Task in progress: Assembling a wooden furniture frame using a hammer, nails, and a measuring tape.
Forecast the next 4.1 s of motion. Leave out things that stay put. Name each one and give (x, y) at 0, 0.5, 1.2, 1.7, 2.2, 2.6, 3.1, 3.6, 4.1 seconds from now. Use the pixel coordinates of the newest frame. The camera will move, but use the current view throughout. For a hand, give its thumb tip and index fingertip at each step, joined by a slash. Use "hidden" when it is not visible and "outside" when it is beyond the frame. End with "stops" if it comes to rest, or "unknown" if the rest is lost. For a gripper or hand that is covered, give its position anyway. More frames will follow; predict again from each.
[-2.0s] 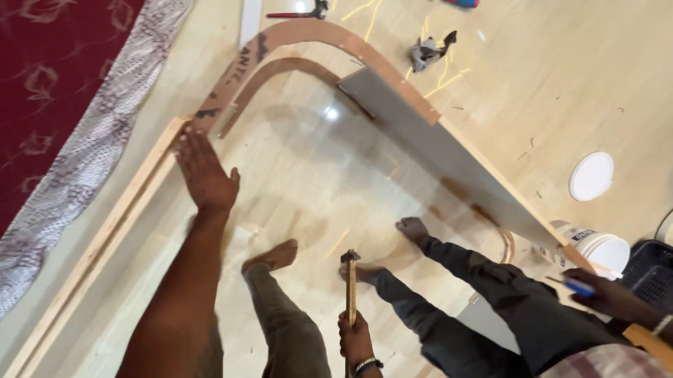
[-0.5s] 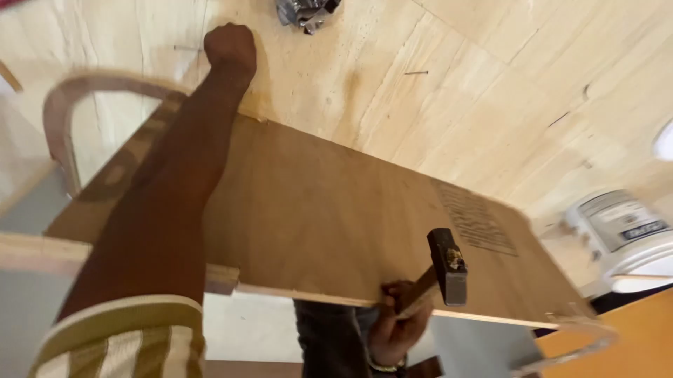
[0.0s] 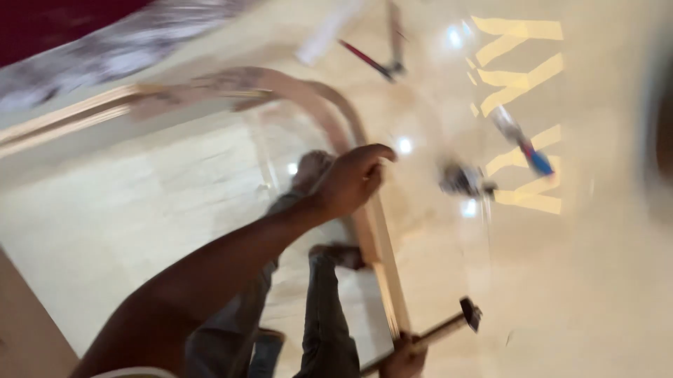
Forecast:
wooden-handled hammer: (429, 336) (403, 329) (352, 315) (313, 290) (312, 282) (195, 232) (150, 209) (152, 198) (145, 205)
small metal nail: hidden hidden (176, 191) (152, 151) (153, 151) (161, 148) (169, 150) (161, 149) (170, 143)
left hand: (375, 165)/(381, 150) (223, 126)/(226, 121) (154, 200)/(152, 192) (114, 165)/(115, 156) (111, 162)/(114, 157) (125, 163)/(121, 157) (135, 170)/(128, 161) (126, 169)/(121, 160) (135, 163)/(127, 153)

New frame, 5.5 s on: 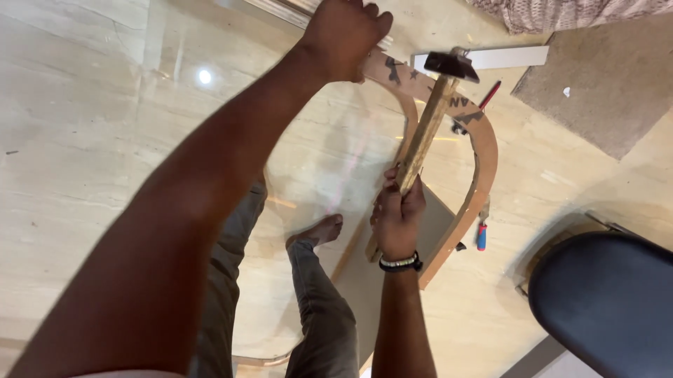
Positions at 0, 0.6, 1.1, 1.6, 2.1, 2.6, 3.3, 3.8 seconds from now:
wooden-handled hammer: (424, 136) (397, 131) (404, 133) (508, 115) (574, 210) (482, 216) (430, 147) (446, 182)
left hand: (356, 75)/(377, 12) (357, 63)/(371, 22) (359, 69)/(371, 26) (367, 56)/(360, 21) (353, 51)/(360, 17) (348, 60)/(358, 19) (343, 67)/(357, 27) (348, 74)/(356, 49)
right hand: (392, 182)/(387, 174) (394, 175)/(393, 175) (391, 163)/(382, 162) (435, 182)/(424, 189) (456, 164)/(445, 173) (414, 169)/(413, 168) (397, 181)/(390, 177) (392, 181)/(387, 181)

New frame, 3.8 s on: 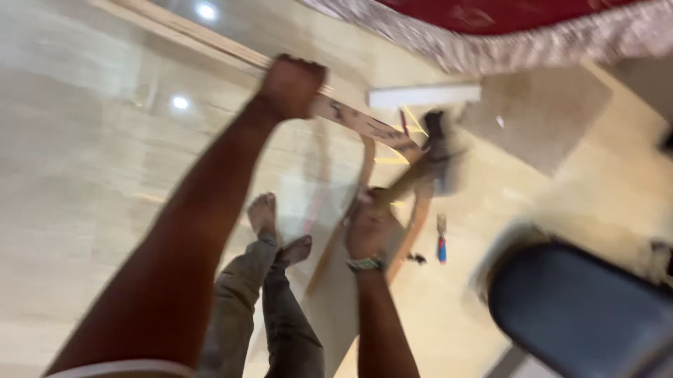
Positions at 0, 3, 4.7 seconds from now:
wooden-handled hammer: (405, 184) (384, 186) hidden
plywood furniture frame with curved corners: (342, 310) (301, 283) (270, 205)
left hand: (306, 100)/(309, 78) (280, 330)/(289, 329) outside
right hand: (357, 190)/(354, 190) (376, 181)/(374, 180) unknown

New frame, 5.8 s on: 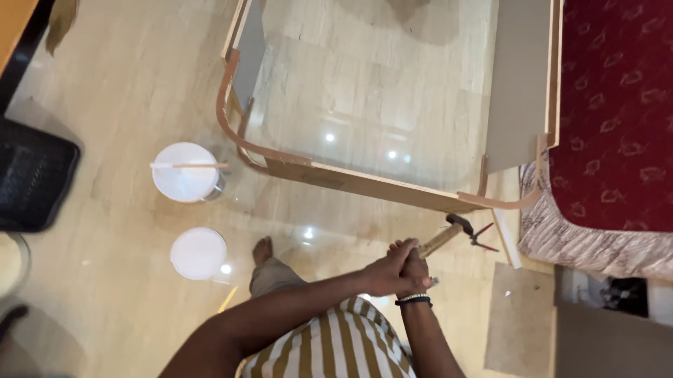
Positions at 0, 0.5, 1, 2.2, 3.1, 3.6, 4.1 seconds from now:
wooden-handled hammer: (431, 247) (380, 213) (362, 189) (362, 201) (447, 210) (458, 196) (336, 211)
left hand: (420, 288)/(412, 239) (367, 228)/(365, 198) (344, 196)/(349, 178) (286, 151)/(283, 148) (230, 162)/(227, 158) (232, 159)/(232, 160) (314, 231)/(321, 229)
right hand: (415, 244)/(404, 241) (369, 218)/(360, 222) (350, 198)/(338, 195) (356, 197)/(352, 201) (442, 210)/(441, 213) (451, 202)/(452, 200) (329, 220)/(331, 218)

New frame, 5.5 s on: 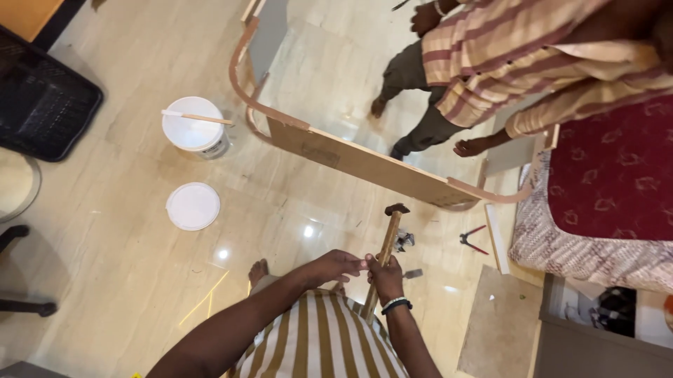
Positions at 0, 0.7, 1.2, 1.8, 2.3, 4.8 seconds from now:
wooden-handled hammer: (385, 252) (187, 271) (171, 267) (214, 249) (286, 269) (295, 245)
left hand: (361, 260)/(364, 266) (198, 251)/(200, 252) (176, 248)/(183, 251) (220, 245)/(227, 250) (282, 248)/(286, 259) (25, 216)/(31, 218)
right hand: (367, 256)/(375, 258) (285, 194)/(287, 186) (336, 166)/(325, 162) (293, 223)/(290, 219) (297, 240)/(285, 245) (281, 244)/(285, 250)

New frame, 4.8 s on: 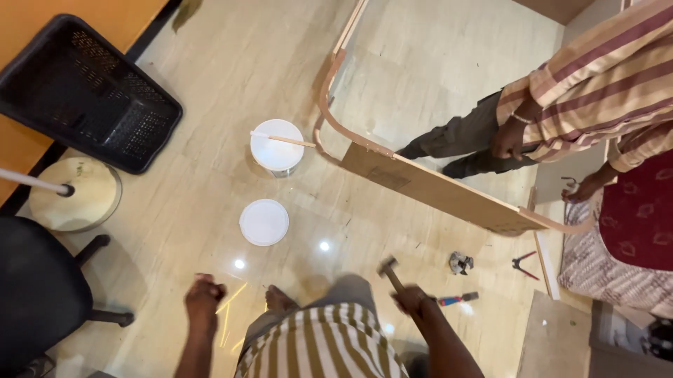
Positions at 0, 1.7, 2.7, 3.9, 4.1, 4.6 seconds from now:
wooden-handled hammer: (405, 294) (266, 206) (428, 175) outside outside outside
right hand: (391, 292)/(395, 298) (273, 191)/(263, 196) (438, 182)/(440, 174) outside outside outside

